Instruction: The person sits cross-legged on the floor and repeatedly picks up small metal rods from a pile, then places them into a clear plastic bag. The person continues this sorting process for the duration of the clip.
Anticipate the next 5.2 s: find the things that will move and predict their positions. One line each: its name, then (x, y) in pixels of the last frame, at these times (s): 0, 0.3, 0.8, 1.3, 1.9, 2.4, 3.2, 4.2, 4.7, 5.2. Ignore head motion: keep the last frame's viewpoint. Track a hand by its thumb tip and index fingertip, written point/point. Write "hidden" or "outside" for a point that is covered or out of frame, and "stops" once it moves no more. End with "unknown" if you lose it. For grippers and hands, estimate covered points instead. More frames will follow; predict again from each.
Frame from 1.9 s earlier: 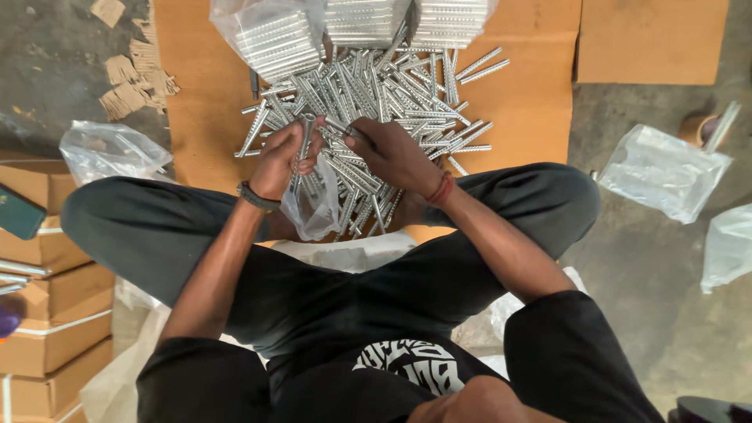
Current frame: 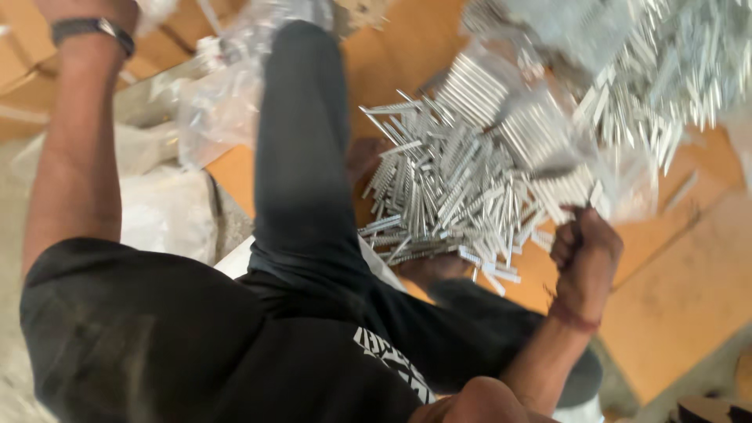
dark-handled metal tool: (587, 209) (591, 206) (632, 163) (609, 126) (551, 114) (563, 134) (568, 168) (586, 156) (587, 153) (583, 166)
large clear plastic bag: hidden (161, 87) (175, 80) stops
clear bag with metal scraps: (241, 65) (241, 65) outside (270, 33) stops
clear bag of metal rods: hidden hidden hidden hidden hidden outside outside outside outside (494, 5)
ribbed metal rod: hidden hidden hidden (314, 11) outside (511, 64) (550, 122) hidden hidden hidden
right hand: (591, 213)/(566, 214) (600, 199)/(576, 203) (630, 165)/(613, 171) (607, 129)/(591, 135) (543, 120)/(535, 124) (557, 135)/(555, 137) (557, 170)/(564, 161) (581, 155)/(579, 166) (583, 151)/(584, 155) (576, 159)/(578, 165)

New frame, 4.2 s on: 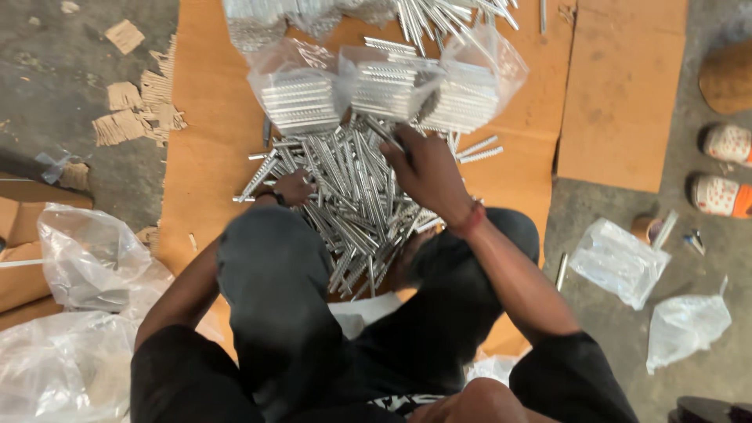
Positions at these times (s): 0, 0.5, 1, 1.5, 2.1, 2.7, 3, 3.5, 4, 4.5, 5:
dark-handled metal tool: (391, 141) (394, 130) (402, 141) (414, 170) (433, 172) (425, 167) (440, 169) (423, 172) (411, 186) (398, 199) (394, 207)
clear bag of metal rods: (253, 21) outside (221, 54) (204, 128) (242, 212) (244, 209) (246, 210) (251, 207) (242, 206) (241, 207) (252, 209)
left hand: (316, 183)/(309, 173) outside unknown
right hand: (384, 147)/(396, 150) (387, 135)/(394, 131) (390, 144)/(399, 141) (408, 181)/(416, 174) (431, 182)/(445, 181) (423, 178)/(437, 177) (436, 178)/(450, 179) (418, 181)/(432, 182) (404, 193)/(418, 195) (395, 205)/(407, 205) (394, 216)/(404, 215)

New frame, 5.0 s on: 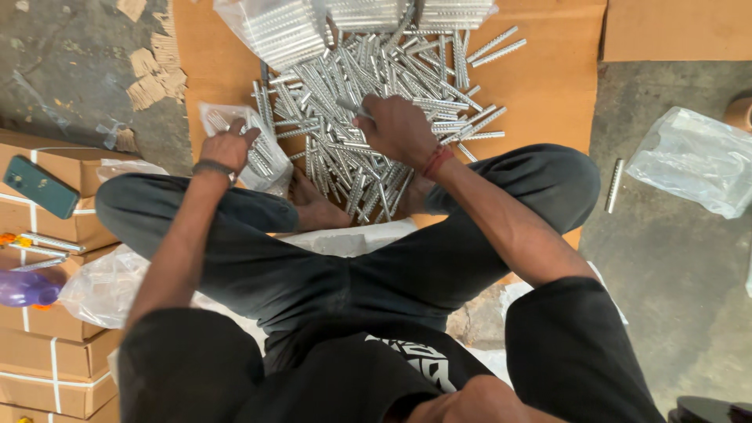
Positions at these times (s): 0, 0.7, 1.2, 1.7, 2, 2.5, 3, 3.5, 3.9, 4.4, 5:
dark-handled metal tool: (356, 110) (333, 134) (340, 134) (361, 139) (365, 155) (359, 134) (355, 126) (322, 158) (334, 170) (363, 131) (349, 115)
clear bag of metal rods: (248, 147) (242, 147) (242, 147) (242, 147) (242, 147) (252, 149) (248, 147) (232, 146) (232, 146) (232, 146) (255, 148)
ribbed metal rod: hidden (255, 93) (287, 86) (348, 91) (321, 110) hidden hidden hidden hidden hidden hidden
ribbed metal rod: hidden hidden hidden hidden hidden hidden hidden (264, 129) (290, 129) hidden hidden
left hand: (242, 149)/(258, 132) (280, 99)/(207, 72) (317, 107)/(253, 71) (328, 71)/(336, 65) (316, 99)/(317, 95) (237, 127)/(226, 126) (240, 134)/(229, 139) (230, 115)/(240, 114) (262, 118)/(273, 113) (268, 131)/(253, 124) (263, 142)/(248, 147)
right hand: (357, 120)/(371, 120) (330, 142)/(350, 144) (338, 133)/(338, 151) (357, 131)/(359, 151) (357, 153)/(355, 167) (355, 127)/(357, 147) (351, 127)/(356, 147) (322, 168)/(340, 173) (331, 163)/(338, 183) (360, 122)/(362, 144) (351, 115)/(355, 139)

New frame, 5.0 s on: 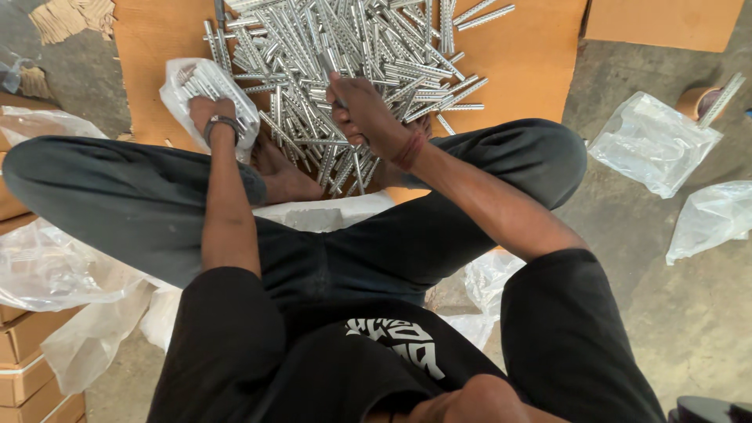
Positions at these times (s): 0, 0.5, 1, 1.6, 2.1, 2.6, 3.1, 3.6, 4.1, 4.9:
dark-handled metal tool: (330, 73) (307, 109) (302, 112) (313, 83) (317, 92) (322, 112) (334, 95) (319, 109) (316, 89) (368, 84)
clear bag of metal rods: (209, 103) (186, 103) (186, 103) (186, 103) (186, 103) (186, 103) (186, 103) (204, 100) (189, 99) (189, 99)
ribbed metal rod: hidden hidden hidden (237, 62) (242, 68) (284, 99) hidden hidden hidden hidden
ribbed metal rod: hidden hidden hidden hidden hidden hidden hidden hidden (262, 87) (319, 129)
left hand: (218, 95)/(200, 101) (190, 56)/(205, 51) (192, 60)/(214, 51) (242, 50)/(258, 67) (272, 61)/(269, 72) (304, 86)/(297, 100) (222, 74)/(219, 65) (226, 86)/(214, 87) (268, 85)/(257, 92) (318, 133)/(317, 122)
right hand: (333, 74)/(336, 103) (307, 115)/(324, 127) (304, 122)/(324, 130) (309, 93)/(328, 103) (313, 101)/(335, 107) (316, 119)/(337, 130) (334, 105)/(355, 110) (319, 116)/(342, 121) (316, 98)/(330, 97) (365, 94)/(383, 103)

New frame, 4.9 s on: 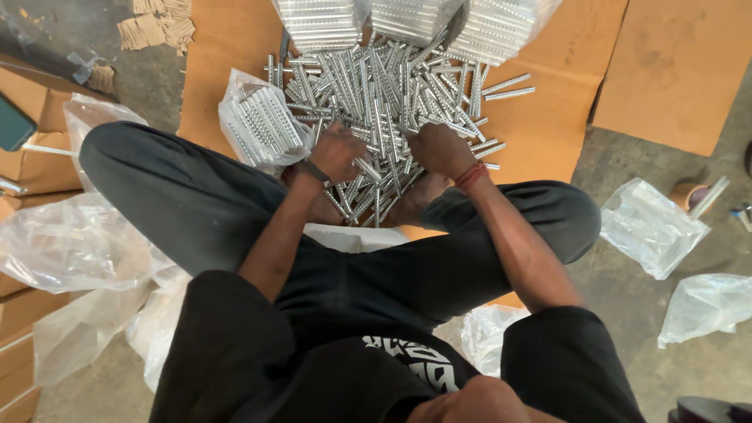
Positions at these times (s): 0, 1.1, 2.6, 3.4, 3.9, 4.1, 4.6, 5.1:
dark-handled metal tool: (409, 132) (362, 144) (382, 147) (423, 120) (410, 126) (388, 123) (363, 136) (377, 145)
ribbed metal rod: hidden (297, 94) (343, 136) hidden hidden hidden hidden hidden
ribbed metal rod: hidden hidden hidden hidden hidden (257, 110) (309, 102) (332, 102)
left hand: (358, 165)/(360, 156) (311, 102)/(306, 89) (354, 136)/(351, 136) (279, 104)/(277, 97) (286, 112)/(271, 120) (248, 90)/(254, 98) (285, 83)/(303, 89) (300, 79)/(319, 89)
right hand: (406, 139)/(418, 150) (363, 150)/(379, 157) (386, 153)/(393, 157) (424, 125)/(446, 136) (411, 131)/(432, 140) (390, 131)/(408, 140) (359, 143)/(377, 152) (374, 137)/(383, 161)

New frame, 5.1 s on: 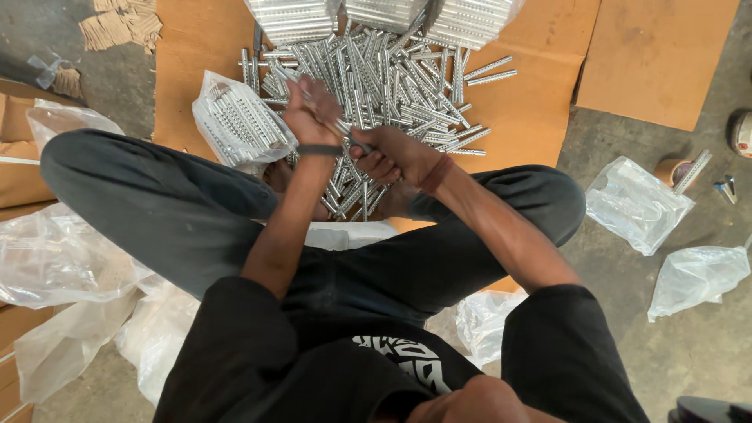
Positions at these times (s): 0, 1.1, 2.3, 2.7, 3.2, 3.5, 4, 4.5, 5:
dark-handled metal tool: (357, 142) (363, 111) (361, 142) (387, 114) (378, 119) (356, 119) (349, 127) (358, 145) (359, 119)
ribbed metal rod: hidden hidden (327, 133) (349, 183) hidden hidden hidden hidden hidden
ribbed metal rod: hidden hidden hidden hidden hidden (230, 96) (291, 90) (307, 91) hidden
left hand: (273, 76)/(293, 87) (263, 109)/(251, 113) (333, 138)/(323, 130) (284, 124)/(283, 111) (272, 122)/(252, 124) (240, 95)/(228, 94) (288, 83)/(291, 75) (304, 89)/(309, 82) (296, 126)/(286, 128)
right hand: (353, 134)/(364, 159) (365, 115)/(374, 141) (369, 141)/(383, 158) (387, 119)/(407, 129) (379, 125)/(396, 130) (359, 129)/(378, 132) (345, 136)/(361, 141) (356, 134)/(358, 158) (365, 121)/(371, 146)

